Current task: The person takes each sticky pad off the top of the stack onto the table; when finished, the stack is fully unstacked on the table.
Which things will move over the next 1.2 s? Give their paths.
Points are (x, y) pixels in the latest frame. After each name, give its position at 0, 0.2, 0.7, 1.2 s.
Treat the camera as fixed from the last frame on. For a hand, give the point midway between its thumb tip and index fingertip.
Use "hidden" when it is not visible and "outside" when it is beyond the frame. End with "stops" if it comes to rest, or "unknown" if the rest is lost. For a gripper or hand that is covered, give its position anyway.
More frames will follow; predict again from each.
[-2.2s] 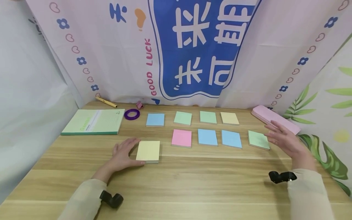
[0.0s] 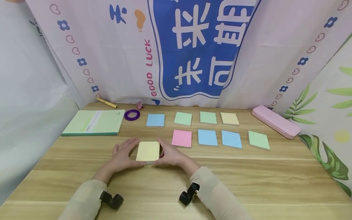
yellow sticky pad: (148, 151) (148, 151) (153, 149) (163, 149)
right hand: (150, 151) (150, 151) (154, 147) (165, 146)

